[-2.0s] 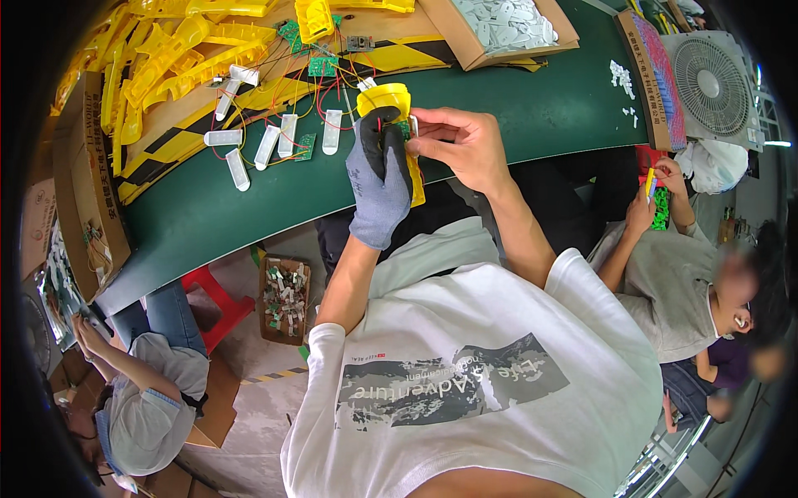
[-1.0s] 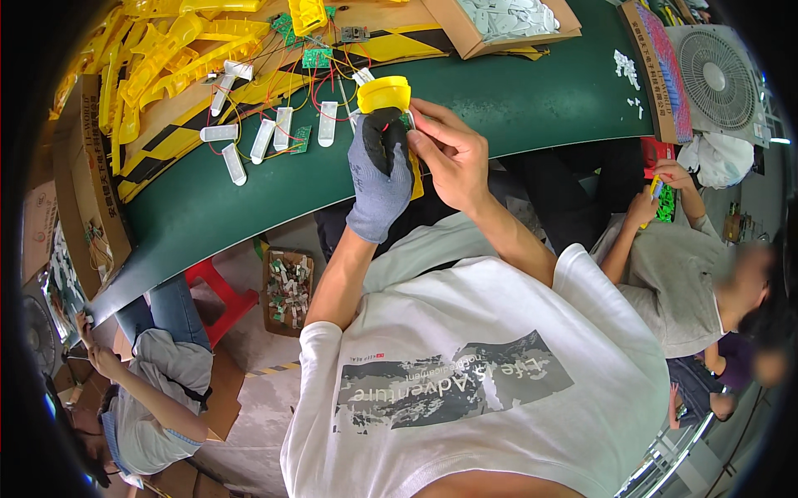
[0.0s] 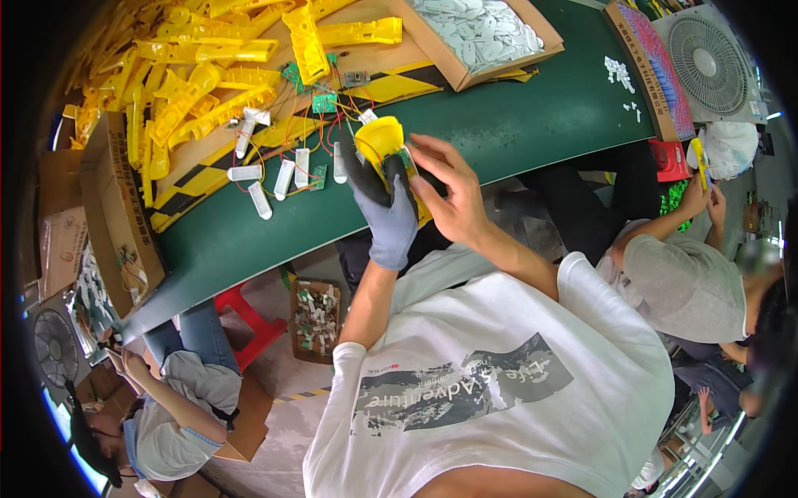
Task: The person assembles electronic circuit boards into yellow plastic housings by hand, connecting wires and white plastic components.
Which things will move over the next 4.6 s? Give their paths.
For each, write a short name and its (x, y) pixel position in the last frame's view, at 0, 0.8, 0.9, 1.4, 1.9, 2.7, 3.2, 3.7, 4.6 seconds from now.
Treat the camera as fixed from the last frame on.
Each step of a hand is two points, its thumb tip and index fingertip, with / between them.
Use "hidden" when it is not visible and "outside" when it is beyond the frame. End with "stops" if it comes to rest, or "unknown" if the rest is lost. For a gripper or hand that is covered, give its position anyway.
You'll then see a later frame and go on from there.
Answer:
yellow plastic housing with fitted circuit board: (395, 166) (512, 146) (540, 109) (585, 89) (644, 167) stops
yellow plastic housing: (307, 45) (307, 45) (307, 45) (307, 45) (250, 15) (330, 166) (364, 169) (339, 170) (340, 208)
green circuit board with wires and white component: (357, 78) (357, 78) (357, 78) (357, 78) (357, 78) (458, 29) (436, 68) (448, 91) (420, 124)
left hand: (394, 162)/(347, 135) (426, 166)/(401, 126) (439, 167)/(409, 114) (307, 127)/(293, 108) (282, 26)/(226, 20) (367, 182)/(328, 158) (408, 194)/(378, 152) (352, 198)/(349, 156) (389, 189)/(346, 178)
right hand: (417, 176)/(412, 150) (449, 208)/(455, 174) (491, 165)/(502, 146) (574, 103)/(590, 99) (408, 105)/(398, 83) (457, 44)/(462, 19) (442, 81)/(442, 57) (456, 102)/(448, 79) (428, 109)/(422, 104)

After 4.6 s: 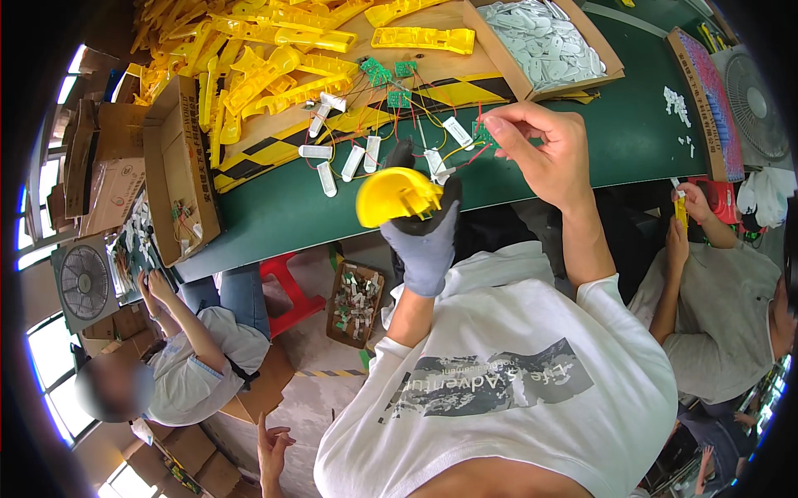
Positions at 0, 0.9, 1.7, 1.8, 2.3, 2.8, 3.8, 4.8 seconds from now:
yellow plastic housing: (401, 198) (380, 193) (413, 169) (396, 175) (389, 160) (398, 191) (406, 160) (427, 166)
green circuit board with wires and white component: (484, 133) (495, 148) (463, 155) (463, 158) (467, 180) (477, 154) (448, 167) (428, 149)
left hand: (449, 188)/(412, 172) (431, 197)/(366, 179) (459, 196)/(435, 167) (449, 190)/(424, 160) (434, 184)/(411, 158) (435, 211)/(409, 179) (439, 178)/(407, 149) (403, 157)/(424, 145)
right hand: (492, 120)/(488, 115) (502, 127)/(502, 124) (462, 138)/(456, 148) (464, 138)/(460, 146) (467, 167)/(466, 166) (476, 137)/(469, 147) (462, 167)/(448, 156) (444, 147)/(432, 137)

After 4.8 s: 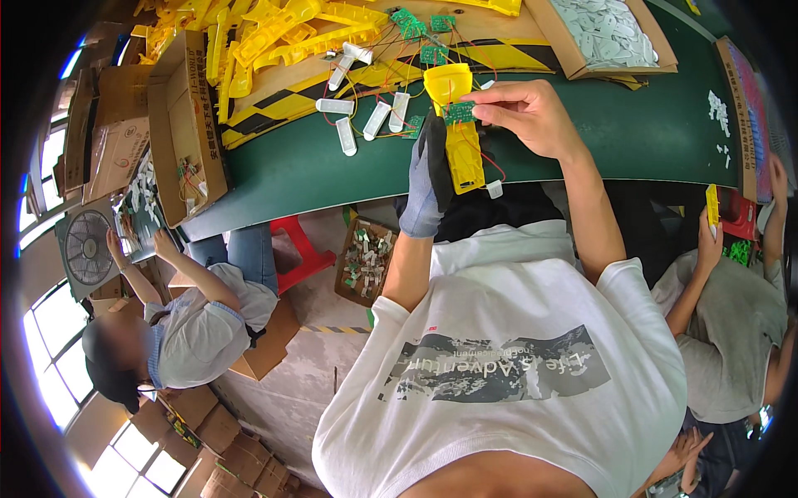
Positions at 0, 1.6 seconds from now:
green circuit board with wires and white component: (460, 112) (442, 127)
left hand: (431, 118)/(454, 107) (444, 140)/(414, 109)
right hand: (478, 112)/(465, 99) (493, 106)/(492, 107)

